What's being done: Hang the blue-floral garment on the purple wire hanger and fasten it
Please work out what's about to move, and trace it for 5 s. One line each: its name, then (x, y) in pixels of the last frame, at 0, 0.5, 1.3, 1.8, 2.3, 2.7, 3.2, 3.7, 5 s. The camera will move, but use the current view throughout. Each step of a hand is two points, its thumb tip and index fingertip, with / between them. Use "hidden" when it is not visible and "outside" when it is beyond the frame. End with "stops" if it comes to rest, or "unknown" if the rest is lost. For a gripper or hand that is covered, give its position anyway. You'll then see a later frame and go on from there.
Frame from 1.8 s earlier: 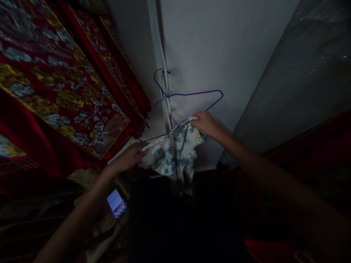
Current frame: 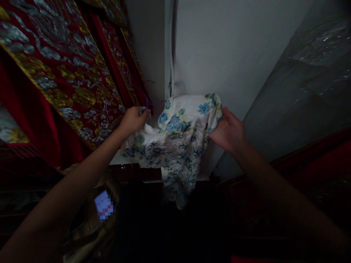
white blue-floral garment: (178, 142) (139, 200) (165, 151) (165, 157) (167, 155) (172, 157) (179, 153) (174, 150) (167, 170)
purple wire hanger: (167, 102) (152, 145) (174, 100) (177, 111) stops
left hand: (151, 110)/(145, 119) (165, 120)/(180, 132) (148, 151)/(150, 149) (151, 174)/(150, 168) (154, 180)/(157, 175) (157, 182)/(149, 173) (178, 183)/(179, 186) (176, 183)/(180, 183) (125, 170)/(126, 171)
right hand: (218, 109)/(198, 109) (171, 157)/(179, 128) (194, 129)/(202, 108) (192, 161)/(192, 158) (182, 173)/(182, 181) (182, 184)/(182, 193) (182, 179)/(180, 186) (185, 120)/(182, 126) (176, 183)/(176, 192)

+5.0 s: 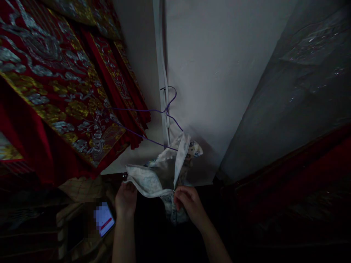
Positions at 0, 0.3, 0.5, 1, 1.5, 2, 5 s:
white blue-floral garment: (167, 179) (160, 191) (162, 195) (167, 209) (174, 175) (176, 174) (196, 155)
purple wire hanger: (162, 118) (162, 118) (162, 118) (162, 118) (162, 118) (162, 118) (178, 100)
right hand: (177, 193)/(177, 203) (175, 190)/(177, 201) (176, 182)/(168, 187) (160, 205)/(160, 200) (183, 134)/(182, 130) (194, 143)/(194, 145) (224, 166)/(208, 153)

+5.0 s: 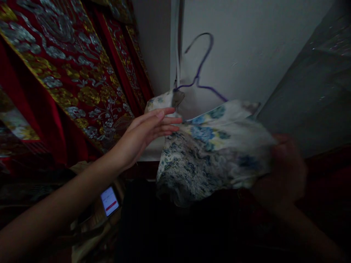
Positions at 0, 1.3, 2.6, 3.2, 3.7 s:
white blue-floral garment: (206, 150) (179, 157) (180, 155) (183, 152) (177, 154)
purple wire hanger: (197, 86) (177, 107) stops
left hand: (166, 112)/(178, 115) (179, 168)/(181, 160) (185, 185)/(183, 190) (183, 122)/(184, 119) (189, 125)/(187, 127)
right hand: (237, 164)/(219, 149) (230, 116)/(227, 120) (184, 186)/(182, 187) (189, 185)/(188, 186) (198, 134)/(197, 121)

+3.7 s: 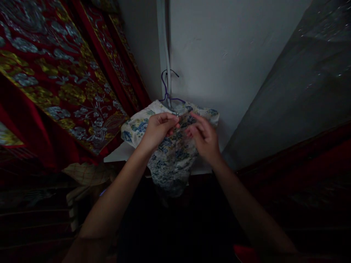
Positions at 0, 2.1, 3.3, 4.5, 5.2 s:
white blue-floral garment: (171, 150) (177, 189) (171, 167) (165, 156) (175, 154)
left hand: (181, 119)/(179, 122) (203, 218)/(204, 215) (158, 177)/(159, 172) unknown
right hand: (191, 128)/(189, 115) (171, 172)/(156, 183) (181, 129)/(176, 119) (191, 134)/(188, 134) (202, 117)/(202, 107)

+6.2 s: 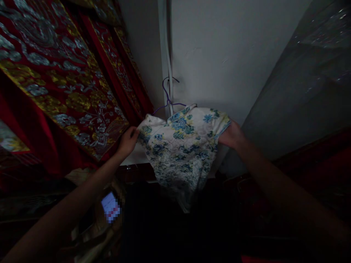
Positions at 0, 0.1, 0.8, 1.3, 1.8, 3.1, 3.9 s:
white blue-floral garment: (181, 150) (181, 149) (182, 132) (141, 196) (172, 161) (168, 157) (179, 151)
purple wire hanger: (170, 105) (170, 105) (149, 107) (145, 144) (182, 112) (177, 109) (177, 109)
left hand: (139, 129)/(140, 131) (140, 129)/(141, 130) (153, 110)/(154, 118) (153, 115)/(182, 130) (151, 136)/(159, 141) (161, 180)/(158, 173) (186, 187)/(186, 188)
right hand: (224, 109)/(205, 117) (227, 107)/(205, 115) (239, 62)/(198, 83) (171, 160)/(170, 126) (205, 139)/(210, 117) (183, 174)/(182, 183) (185, 144)/(183, 153)

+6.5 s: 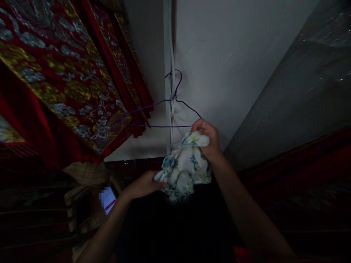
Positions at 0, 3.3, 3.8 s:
white blue-floral garment: (184, 168) (201, 152) (156, 183)
purple wire hanger: (172, 106) (183, 88) (152, 153)
right hand: (187, 138)/(193, 134) (235, 160)/(223, 142) (199, 146)/(196, 142)

